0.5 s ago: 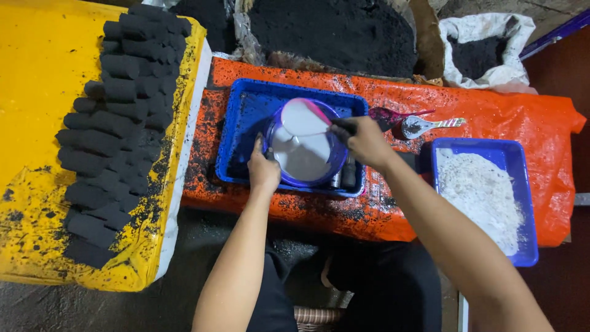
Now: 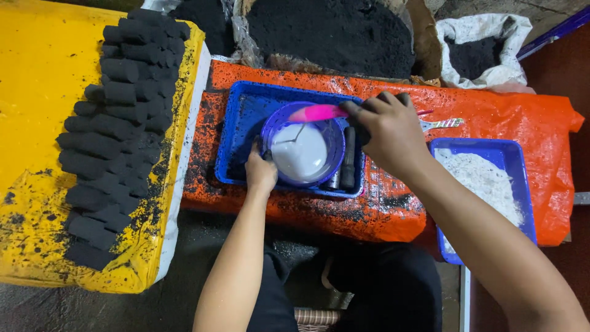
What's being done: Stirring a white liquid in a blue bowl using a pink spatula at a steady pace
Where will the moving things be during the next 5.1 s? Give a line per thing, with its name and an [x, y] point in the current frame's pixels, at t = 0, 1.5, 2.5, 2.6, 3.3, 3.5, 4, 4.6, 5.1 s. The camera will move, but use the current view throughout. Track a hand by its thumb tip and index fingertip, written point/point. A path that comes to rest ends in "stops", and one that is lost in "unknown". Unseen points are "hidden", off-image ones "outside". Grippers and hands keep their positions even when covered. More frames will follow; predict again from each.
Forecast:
round blue bowl: [302, 145] [302, 147] [303, 142] [304, 143] [310, 137] [324, 139] [391, 171] [414, 186] [416, 187]
pink spatula: [324, 113] [324, 110] [314, 154] [310, 154] [328, 124] [353, 121] [424, 158] [443, 196] [431, 190]
left hand: [267, 149]/[260, 138] [268, 147]/[263, 139] [268, 149]/[261, 133] [269, 149]/[263, 133] [272, 145]/[262, 129] [286, 146]/[278, 129] [354, 173]/[344, 159] [383, 191]/[373, 179] [383, 202]/[375, 193]
right hand: [368, 134]/[352, 115] [365, 137]/[349, 124] [329, 163]/[335, 159] [322, 162]/[329, 158] [359, 149]/[348, 131] [391, 139]/[378, 115] [462, 187]/[452, 165] [468, 219]/[460, 198] [451, 215]/[446, 198]

